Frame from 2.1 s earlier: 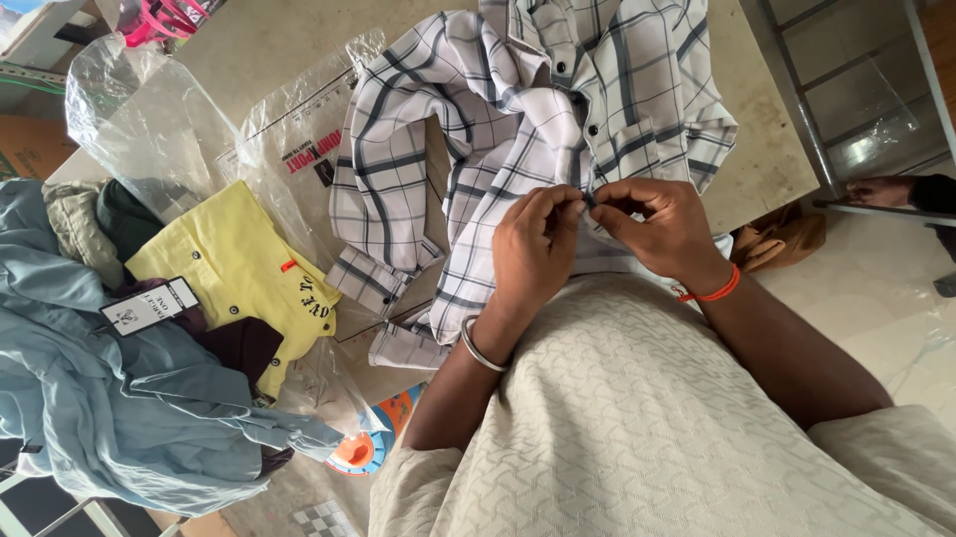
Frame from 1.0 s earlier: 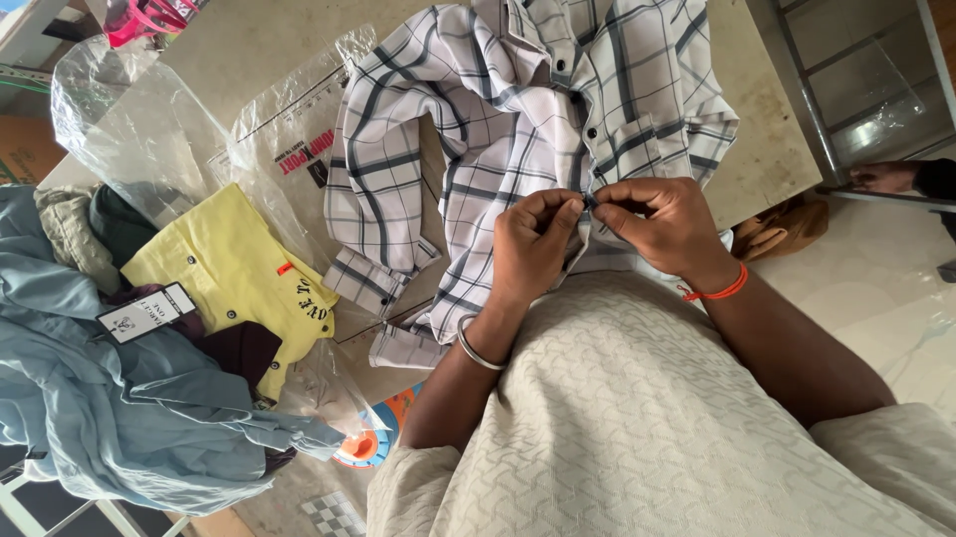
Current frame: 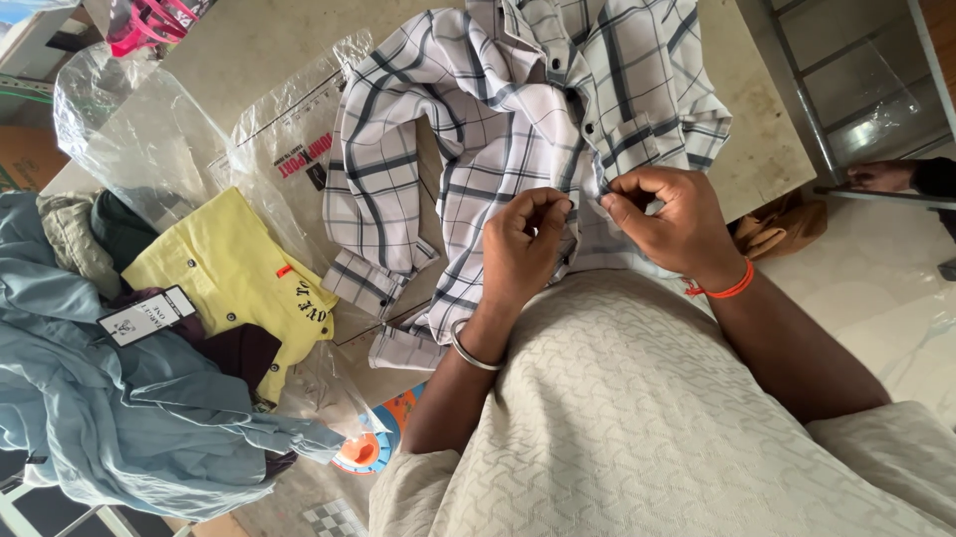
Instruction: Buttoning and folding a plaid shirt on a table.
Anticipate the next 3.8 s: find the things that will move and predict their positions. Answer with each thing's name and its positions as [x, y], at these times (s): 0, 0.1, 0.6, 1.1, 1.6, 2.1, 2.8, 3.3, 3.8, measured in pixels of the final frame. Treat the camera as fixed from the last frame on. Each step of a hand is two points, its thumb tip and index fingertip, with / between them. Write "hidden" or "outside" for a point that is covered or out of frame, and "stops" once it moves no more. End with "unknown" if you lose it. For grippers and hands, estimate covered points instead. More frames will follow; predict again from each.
left hand: [563, 204]/[561, 198] [565, 206]/[562, 200] [583, 220]/[577, 202] [580, 213]/[576, 203] [576, 209]/[574, 200] [581, 211]/[581, 196] [581, 219]/[579, 200] stops

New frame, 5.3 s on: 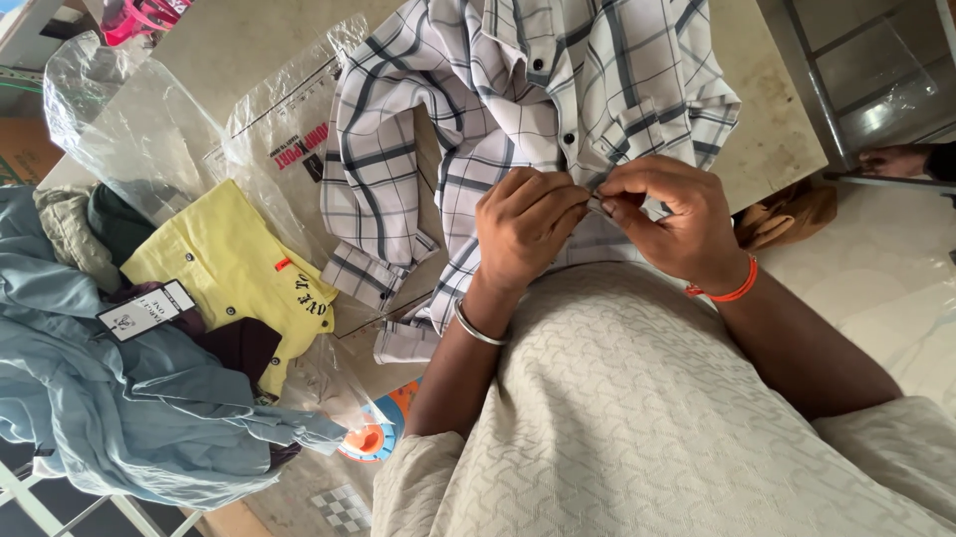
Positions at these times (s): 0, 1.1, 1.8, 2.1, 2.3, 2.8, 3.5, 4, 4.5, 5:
left hand: [588, 205]/[581, 193] [594, 207]/[590, 196] [608, 214]/[601, 200] [605, 211]/[598, 199] [591, 214]/[591, 206] [599, 219]/[595, 213] [594, 223]/[594, 219] [596, 207]/[600, 184] [591, 206]/[592, 188] [588, 208]/[594, 190]
right hand: [604, 205]/[606, 189] [609, 211]/[612, 196] [611, 202]/[620, 193] [624, 194]/[622, 189] [615, 208]/[617, 199] [607, 221]/[612, 203] [626, 202]/[621, 202] [612, 194]/[624, 189] [612, 190]/[614, 187] [615, 196]/[613, 190]

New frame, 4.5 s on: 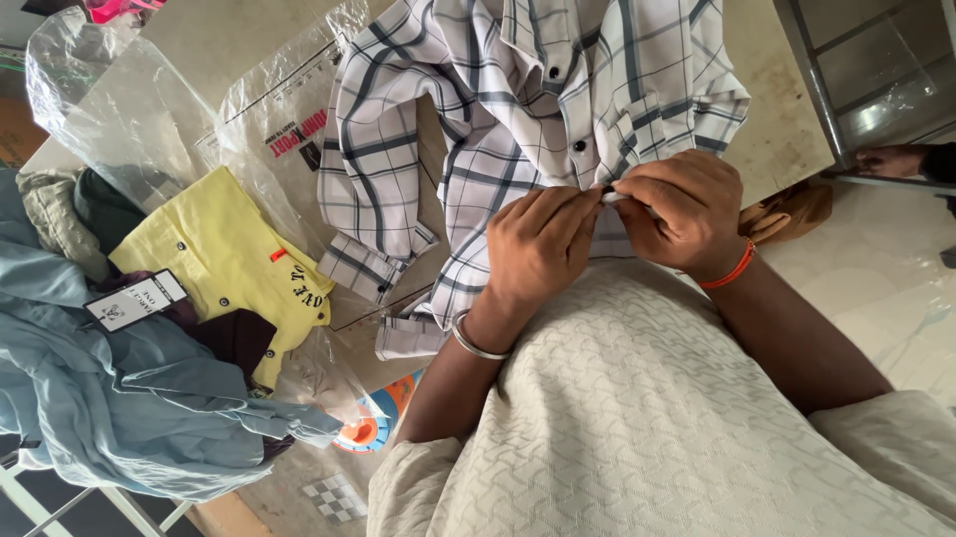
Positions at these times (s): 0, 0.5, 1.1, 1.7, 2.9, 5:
white plaid shirt: [535, 136] [535, 135] [536, 137] [569, 148] [518, 117] [531, 132]
left hand: [597, 206]/[599, 187] [596, 208]/[602, 189] [596, 211]/[601, 195] [559, 119]/[494, 55] [510, 221]/[452, 159] [514, 234]/[500, 201]
right hand: [619, 190]/[622, 186] [623, 196]/[622, 190] [625, 195]/[628, 187] [604, 218]/[628, 223] [602, 71]/[626, 16] unknown

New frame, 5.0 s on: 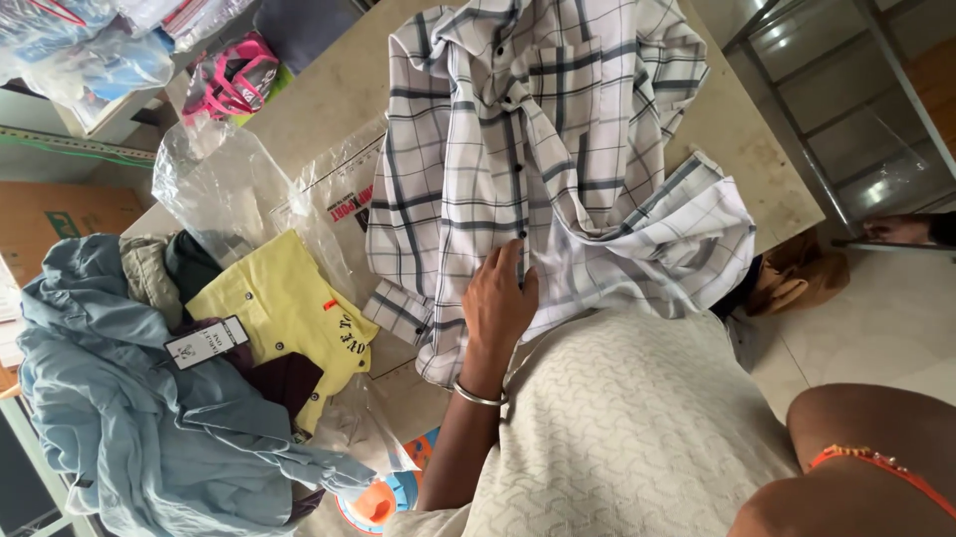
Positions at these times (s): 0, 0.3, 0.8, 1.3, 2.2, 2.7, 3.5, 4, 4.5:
left hand: [532, 270]/[519, 242] [524, 277]/[511, 247] [503, 297]/[506, 271] [525, 273]/[526, 249] [536, 195]/[514, 171] [519, 194]/[517, 173] [514, 214]/[512, 193] [524, 209]/[518, 201] [527, 208]/[521, 207]

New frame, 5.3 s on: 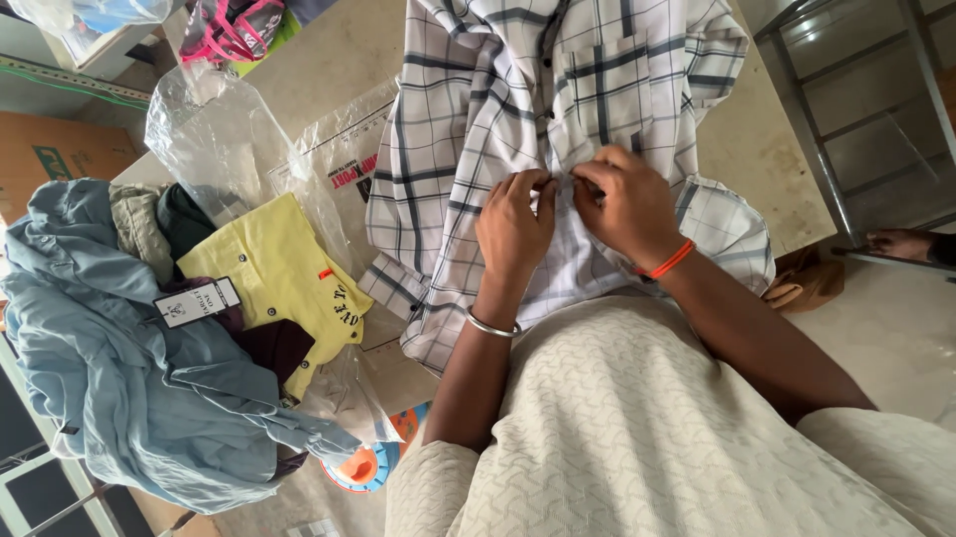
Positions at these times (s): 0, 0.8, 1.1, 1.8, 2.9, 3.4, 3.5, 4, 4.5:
left hand: [551, 181]/[543, 178] [553, 180]/[548, 167] [547, 174]/[540, 164] [560, 184]/[558, 171] [559, 177]/[555, 174] [566, 182]/[561, 176] stops
right hand: [580, 179]/[579, 168] [581, 180]/[580, 191] [578, 187]/[576, 183] stops

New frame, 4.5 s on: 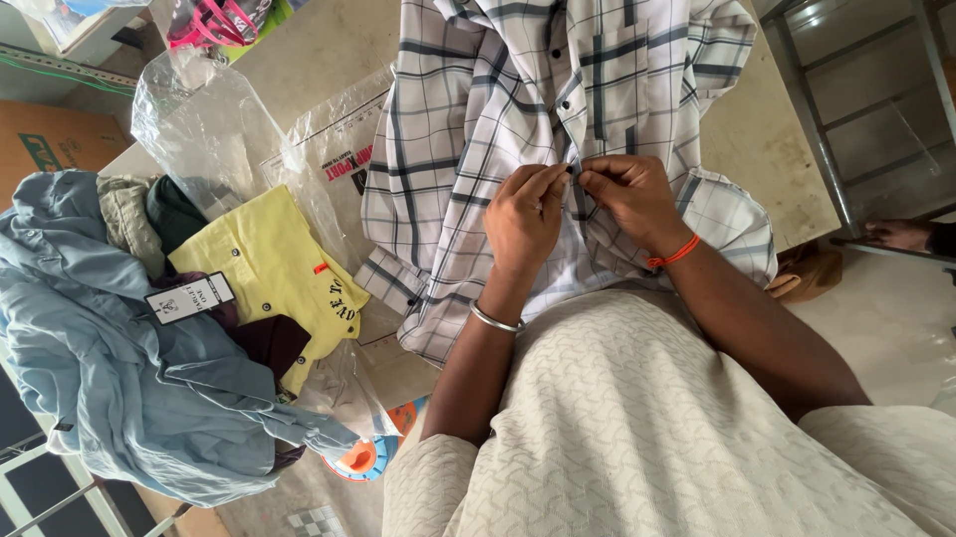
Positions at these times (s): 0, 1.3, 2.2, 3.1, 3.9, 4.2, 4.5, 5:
right hand: [583, 176]/[575, 174] [573, 181]/[576, 172] [577, 175]/[580, 167] [584, 169]/[596, 163] [582, 182]/[585, 170] stops

